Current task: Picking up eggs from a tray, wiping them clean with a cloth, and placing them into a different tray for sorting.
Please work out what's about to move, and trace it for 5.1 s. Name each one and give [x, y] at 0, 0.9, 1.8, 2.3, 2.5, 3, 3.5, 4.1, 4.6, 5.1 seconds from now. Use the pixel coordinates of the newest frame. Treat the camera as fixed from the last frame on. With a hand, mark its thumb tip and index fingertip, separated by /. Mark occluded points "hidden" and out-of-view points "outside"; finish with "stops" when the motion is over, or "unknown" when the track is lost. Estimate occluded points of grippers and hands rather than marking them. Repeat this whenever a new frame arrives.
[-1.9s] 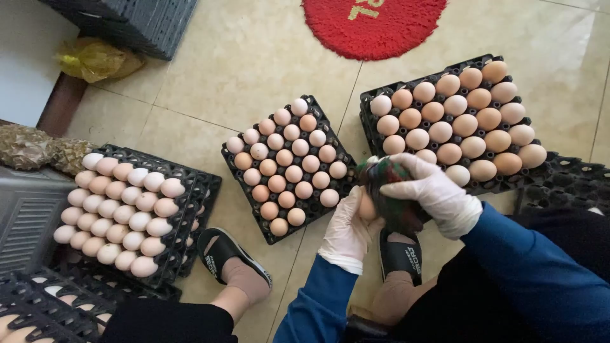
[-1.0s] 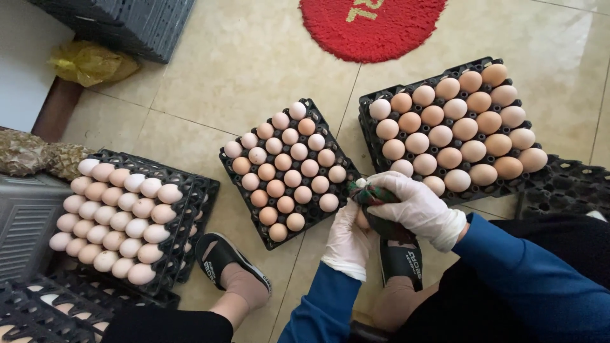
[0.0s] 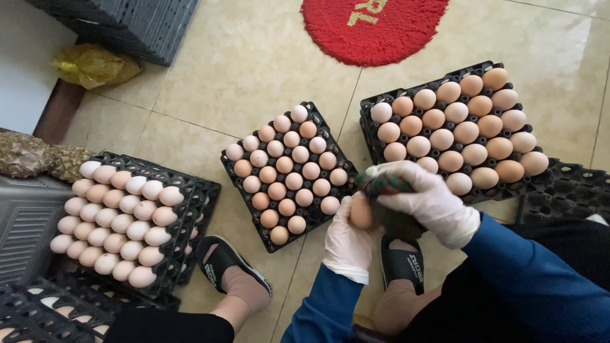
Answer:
dark green and red cloth: [392, 204] [382, 214] [384, 205] [366, 218] [385, 208] [390, 206] [380, 211] [389, 198] [388, 194] [390, 199]
brown egg: [362, 211] [361, 219] [359, 209] [364, 217] [367, 220] [371, 221] [363, 222] [373, 217] [356, 205] [368, 209]
left hand: [353, 190]/[362, 187] [354, 189]/[364, 190] [350, 190]/[359, 185] [350, 186]/[352, 195] [361, 191]/[369, 191] [365, 194]/[373, 191] [366, 187]/[374, 181] [357, 198]/[371, 188] [338, 191]/[345, 183] [351, 188]/[362, 184]
right hand: [363, 202]/[365, 171] [365, 211]/[360, 193] [365, 203]/[366, 180] [357, 222]/[349, 202] [360, 201]/[360, 180] [364, 194]/[364, 175] [361, 211]/[361, 190] [375, 189]/[375, 176] [366, 192]/[371, 168] [357, 190]/[361, 167]

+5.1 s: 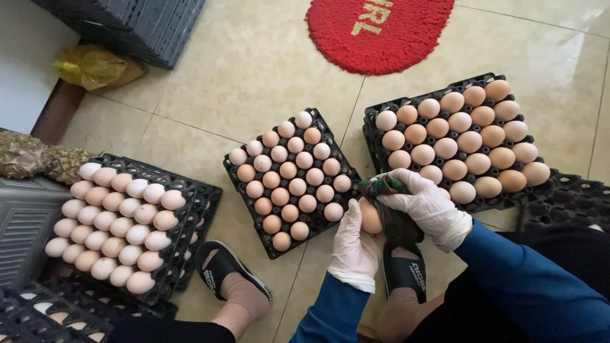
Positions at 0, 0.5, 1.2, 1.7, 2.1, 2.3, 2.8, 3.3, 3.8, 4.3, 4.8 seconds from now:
left hand: [355, 195]/[365, 191] [352, 193]/[363, 190] [354, 193]/[364, 193] [357, 194]/[366, 196] [358, 198]/[363, 198] [359, 198]/[362, 196] [360, 201]/[362, 197] [360, 204]/[368, 199] stops
right hand: [361, 197]/[365, 174] [365, 200]/[368, 180] [368, 202]/[371, 176] [371, 202]/[374, 176] [374, 204]/[374, 181] [371, 203]/[372, 179] [371, 208]/[373, 183] [374, 209]/[376, 184] [375, 209]/[377, 186] stops

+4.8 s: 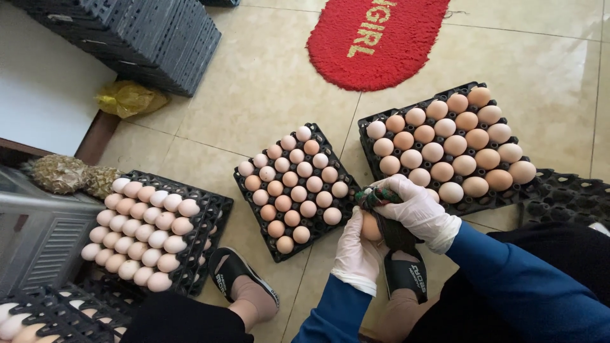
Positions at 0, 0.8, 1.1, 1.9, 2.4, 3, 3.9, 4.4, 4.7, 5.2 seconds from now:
dark green and red cloth: [389, 214] [387, 216] [384, 218] [375, 211] [391, 200] [379, 219] [386, 217] [401, 203] [395, 210] [416, 196]
brown egg: [371, 226] [371, 228] [370, 230] [355, 223] [358, 221] [356, 223] [359, 227] [357, 218] [362, 225] [354, 223]
left hand: [356, 205]/[367, 205] [358, 206]/[366, 206] [358, 206]/[367, 206] [338, 202]/[350, 195] [337, 205]/[355, 198] [340, 204]/[351, 199] [345, 202]/[354, 206] [339, 207]/[352, 206] [345, 213]/[349, 209] [334, 207]/[364, 205]
right hand: [372, 209]/[371, 190] [369, 211]/[368, 192] [362, 213]/[362, 194] [345, 203]/[350, 185] [373, 187]/[380, 172] [357, 233]/[352, 196] [355, 216]/[357, 193] [374, 187]/[377, 164] [365, 198]/[367, 180] [390, 181]/[397, 162]

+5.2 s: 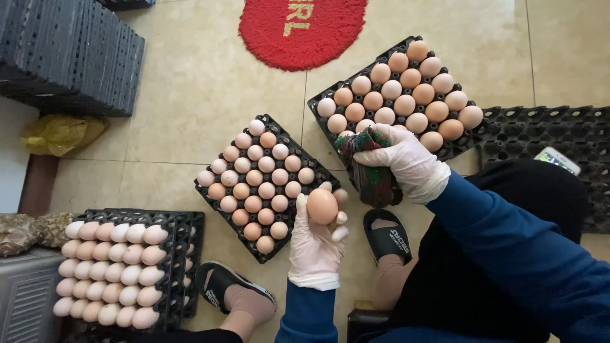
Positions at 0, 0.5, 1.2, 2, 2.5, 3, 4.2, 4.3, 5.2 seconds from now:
dark green and red cloth: [371, 167] [371, 168] [341, 207] [368, 176] [381, 156] [381, 147] [386, 151] [384, 153] [361, 174]
brown egg: [322, 207] [308, 223] [327, 225] [322, 206] [283, 206] [287, 211] [293, 220] stops
left hand: [298, 196]/[328, 186] [284, 206]/[329, 205] [304, 186]/[348, 195] [294, 201]/[334, 193] [276, 192]/[277, 199] [303, 213]/[279, 206] [275, 234]/[269, 228] [293, 240]/[275, 227] [260, 236]/[266, 220]
right hand: [343, 159]/[346, 137] [338, 161]/[344, 139] [333, 228]/[319, 200] [338, 167]/[344, 147] [356, 141]/[362, 119] [359, 134]/[364, 113] [380, 135]/[368, 119] [377, 137]/[364, 121] [349, 161]/[340, 146]

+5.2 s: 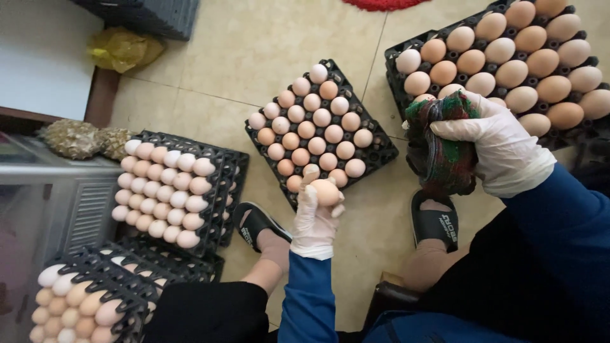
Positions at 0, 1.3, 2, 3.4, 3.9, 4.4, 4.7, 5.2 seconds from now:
dark green and red cloth: [441, 145] [426, 158] [378, 192] [412, 161] [410, 162] [392, 180] [420, 149] [430, 140]
light tan egg: [324, 192] [307, 205] hidden [341, 188] [339, 187] [363, 191] [316, 181] [301, 188]
left hand: [307, 188]/[314, 173] [295, 188]/[318, 181] [344, 175]/[355, 188] [364, 186]/[332, 160] [371, 186]/[338, 168] [383, 202]/[335, 157] [326, 181]/[312, 166] [315, 181]/[298, 178]
right hand: [432, 127]/[423, 107] [412, 142]/[402, 125] [352, 205]/[350, 176] [391, 156]/[400, 130] [387, 163]/[395, 139] [367, 177]/[367, 162] [401, 141]/[400, 124] [415, 126]/[421, 111]

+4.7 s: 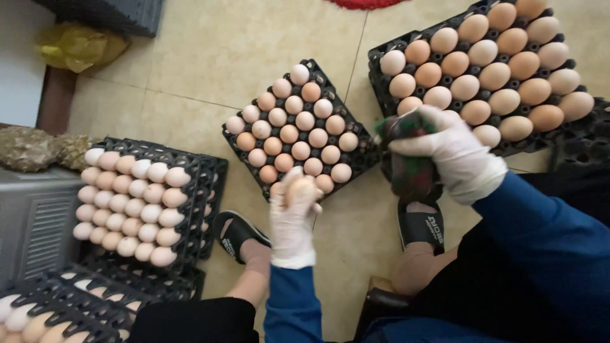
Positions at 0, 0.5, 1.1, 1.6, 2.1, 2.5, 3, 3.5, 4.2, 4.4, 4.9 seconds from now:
dark green and red cloth: [408, 154] [418, 145] [413, 147] [412, 152] [398, 170] [395, 176] [390, 177] [388, 182] [388, 183] [398, 173] [390, 177]
light tan egg: [302, 191] [285, 196] [304, 198] stops
light tan egg: [291, 208] [292, 207] [294, 206] [285, 206] [307, 195] [313, 195] [326, 192] [360, 200] [366, 198] [364, 191] [363, 189]
left hand: [310, 188]/[296, 172] [299, 186]/[280, 183] [300, 204]/[286, 196] [289, 205]/[273, 217] [288, 181]/[303, 178] [303, 186]/[316, 181] [305, 176]/[324, 181] [347, 175]/[360, 181] [359, 166]/[367, 172] [351, 165]/[361, 178] [347, 163]/[359, 172]
right hand: [389, 147]/[387, 129] [402, 131]/[408, 115] [396, 135]/[393, 117] [396, 140]/[390, 120] [371, 170]/[375, 147] [367, 181]/[370, 153] [366, 182]/[366, 152] [353, 183]/[356, 157] [357, 184]/[356, 158] [359, 174]/[365, 150] [362, 193]/[357, 160]

